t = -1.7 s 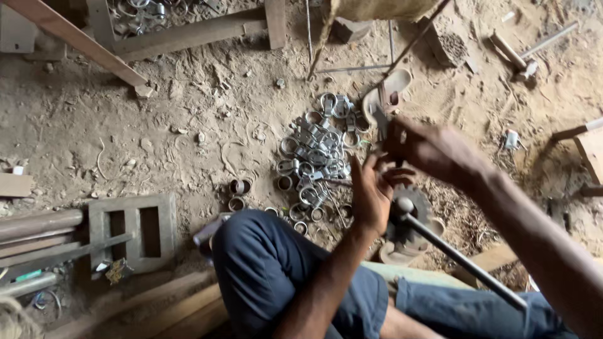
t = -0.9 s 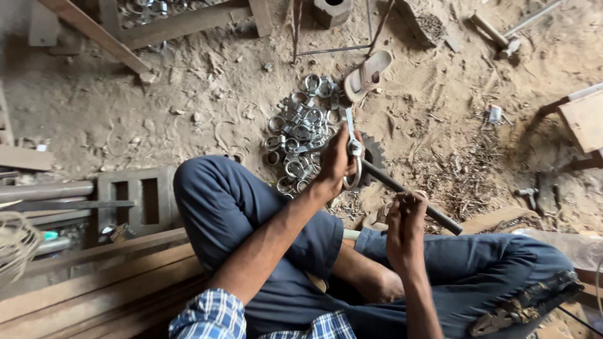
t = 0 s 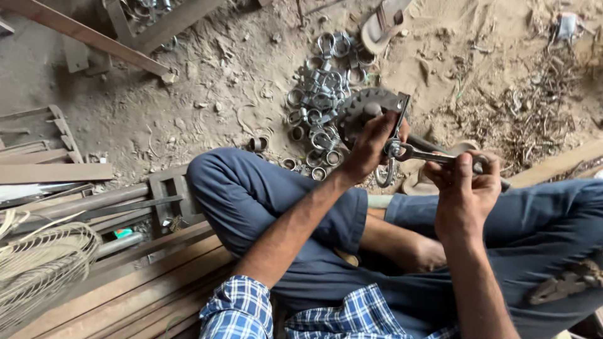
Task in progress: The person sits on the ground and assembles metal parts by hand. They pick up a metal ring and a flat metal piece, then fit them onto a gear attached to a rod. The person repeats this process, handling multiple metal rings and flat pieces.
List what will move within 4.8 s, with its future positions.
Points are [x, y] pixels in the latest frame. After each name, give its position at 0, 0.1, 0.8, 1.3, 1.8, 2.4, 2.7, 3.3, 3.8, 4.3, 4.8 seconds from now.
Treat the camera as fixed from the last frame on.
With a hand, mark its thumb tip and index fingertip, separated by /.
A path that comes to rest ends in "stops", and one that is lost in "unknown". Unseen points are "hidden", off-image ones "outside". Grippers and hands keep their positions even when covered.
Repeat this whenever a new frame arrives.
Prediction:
metal ring clamp with flat tab and bolt: [392, 146] [392, 148] [402, 157] [391, 144] [396, 155] [393, 164] [392, 158] [388, 178] [375, 152] [362, 128] [393, 149]
open-ended steel wrench: [436, 157] [436, 159] [477, 174] [409, 171] [411, 180] [411, 182] [420, 182] [421, 192] [423, 183] [424, 174] [426, 166]
left hand: [387, 115]/[399, 138] [391, 118]/[401, 142] [400, 132]/[409, 153] [387, 112]/[399, 138] [397, 126]/[403, 148] [402, 133]/[410, 151] [394, 127]/[399, 154] [404, 150]/[412, 160] [412, 151]/[404, 157] [344, 100]/[364, 122] [388, 134]/[388, 139]
right hand: [466, 157]/[470, 156] [465, 156]/[468, 154] [488, 152]/[518, 126] [412, 173]/[411, 158] [408, 172]/[410, 168] [405, 187]/[404, 177] [412, 183]/[410, 172] [416, 198]/[407, 185] [422, 203]/[411, 176] [416, 159]/[419, 140] [401, 167]/[400, 165]

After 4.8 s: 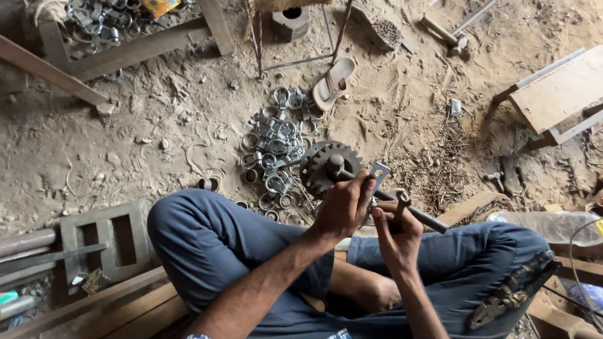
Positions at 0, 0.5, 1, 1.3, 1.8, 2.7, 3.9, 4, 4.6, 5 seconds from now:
metal ring clamp with flat tab and bolt: [372, 193] [382, 195] [362, 186] [349, 166] [366, 164] [328, 160] [365, 184] [363, 184] [368, 193] [368, 191]
open-ended steel wrench: [399, 209] [409, 214] [400, 204] [378, 203] [380, 197] [346, 187] [407, 196] [403, 199] [407, 194] [415, 191]
left hand: [374, 180]/[370, 184] [383, 188]/[376, 191] [353, 167]/[354, 159] [345, 149]/[344, 147] [367, 164]/[356, 162] [313, 144]/[328, 149] [361, 164]/[365, 181] [358, 165]/[364, 182] [366, 177]/[369, 189] [364, 174]/[369, 187]
right hand: [377, 209]/[376, 207] [380, 213]/[379, 210] [389, 206]/[387, 193] [386, 216]/[385, 197] [390, 203]/[380, 189] [356, 219]/[353, 196] [374, 199]/[372, 192] [371, 203]/[372, 191] [374, 202]/[375, 198] [384, 199]/[385, 198]

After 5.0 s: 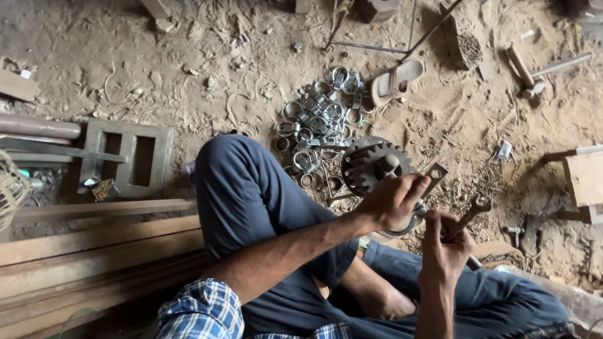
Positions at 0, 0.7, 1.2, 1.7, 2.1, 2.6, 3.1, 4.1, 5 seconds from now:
metal ring clamp with flat tab and bolt: [418, 201] [421, 203] [423, 211] [434, 218] [419, 215] [424, 213] [433, 214] [397, 160] [404, 159]
open-ended steel wrench: [468, 218] [473, 236] [477, 236] [488, 236] [453, 239] [462, 246] [475, 243] [416, 188] hidden
left hand: [426, 183]/[420, 197] [426, 180]/[424, 202] [430, 184]/[429, 209] [439, 191]/[445, 208] [427, 187]/[426, 209] [430, 184]/[427, 210] [441, 190]/[438, 212] [409, 141]/[401, 143] [416, 152]/[408, 151]
right hand: [432, 214]/[431, 214] [431, 217]/[435, 216] [433, 222]/[440, 219] [440, 224]/[453, 229] [438, 231]/[442, 220] [432, 226]/[441, 212] [445, 227]/[463, 212] [428, 214]/[426, 194] [400, 196]/[401, 183]

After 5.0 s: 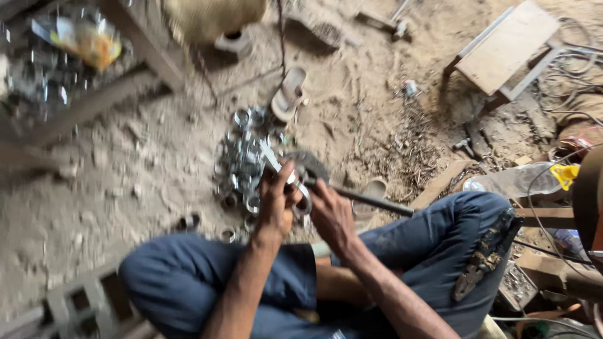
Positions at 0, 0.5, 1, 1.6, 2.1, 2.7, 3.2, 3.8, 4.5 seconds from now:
metal ring clamp with flat tab and bolt: [287, 176] [309, 195] [338, 198] [337, 204] [338, 195] [346, 196] [343, 189] [335, 194] [312, 170]
left hand: [291, 166]/[289, 166] [326, 190]/[323, 191] [340, 189]/[342, 186] [338, 187]/[339, 194] [327, 187]/[336, 176] [337, 192]/[353, 184] [343, 205]/[344, 194] [333, 193]/[339, 195] [307, 168]/[313, 154]
right hand: [317, 201]/[311, 190] [338, 193]/[328, 181] [350, 211]/[349, 198] [351, 208]/[348, 198] [374, 202]/[373, 195] [384, 208]/[362, 195] [359, 210]/[364, 197] [347, 216]/[346, 194] [360, 179]/[356, 159]

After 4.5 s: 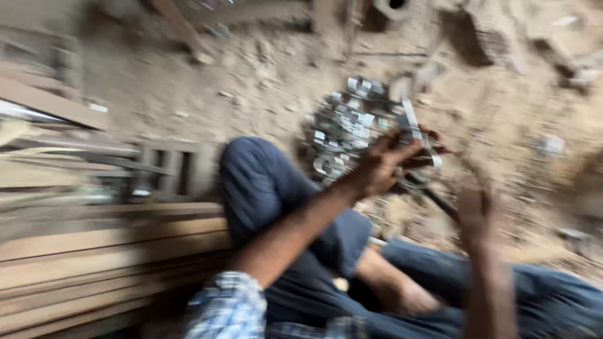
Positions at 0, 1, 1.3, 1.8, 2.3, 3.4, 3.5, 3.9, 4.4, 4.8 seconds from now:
metal ring clamp with flat tab and bolt: [417, 146] [359, 132] [361, 135] [359, 128] [370, 126] [381, 150] [385, 149] [380, 150] [389, 147] [392, 158]
left hand: [415, 141]/[427, 132] [357, 114]/[365, 119] [357, 115]/[360, 121] [354, 114]/[360, 114] [361, 110]/[368, 115] [399, 140]/[395, 142] [402, 143]/[398, 143] [390, 131]/[389, 131] [393, 128]/[401, 133] [411, 157]/[410, 165]
right hand: [462, 178]/[466, 159] [381, 192]/[388, 164] [386, 194]/[398, 166] [380, 202]/[380, 171] [482, 174]/[475, 141] [509, 182]/[491, 151] [498, 187]/[484, 155] [491, 207]/[482, 182] [431, 168]/[428, 148] [398, 180]/[405, 165]

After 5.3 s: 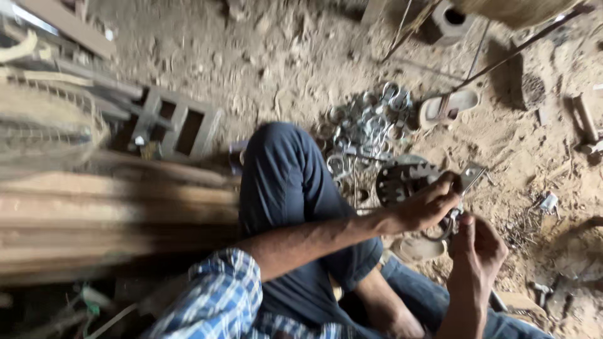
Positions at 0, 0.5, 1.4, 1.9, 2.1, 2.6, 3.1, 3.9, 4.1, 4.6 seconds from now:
metal ring clamp with flat tab and bolt: [454, 202] [463, 200] [472, 190] [473, 183] [481, 182] [433, 182] [463, 183] [475, 211] [476, 212] [458, 230]
left hand: [457, 197]/[460, 188] [457, 203]/[457, 200] [475, 203]/[475, 175] [477, 192]/[475, 167] [474, 187]/[484, 162] [444, 173]/[441, 166] [463, 199]/[476, 172] [460, 215]/[480, 196] [460, 215]/[485, 198] [466, 225]/[477, 212]
right hand: [466, 215]/[454, 223] [470, 215]/[463, 216] [491, 207]/[488, 194] [493, 201]/[505, 182] [500, 203]/[512, 186] [491, 209]/[523, 194] [503, 220]/[546, 201] [482, 227]/[485, 214] [483, 229]/[489, 215] [463, 240]/[449, 213]

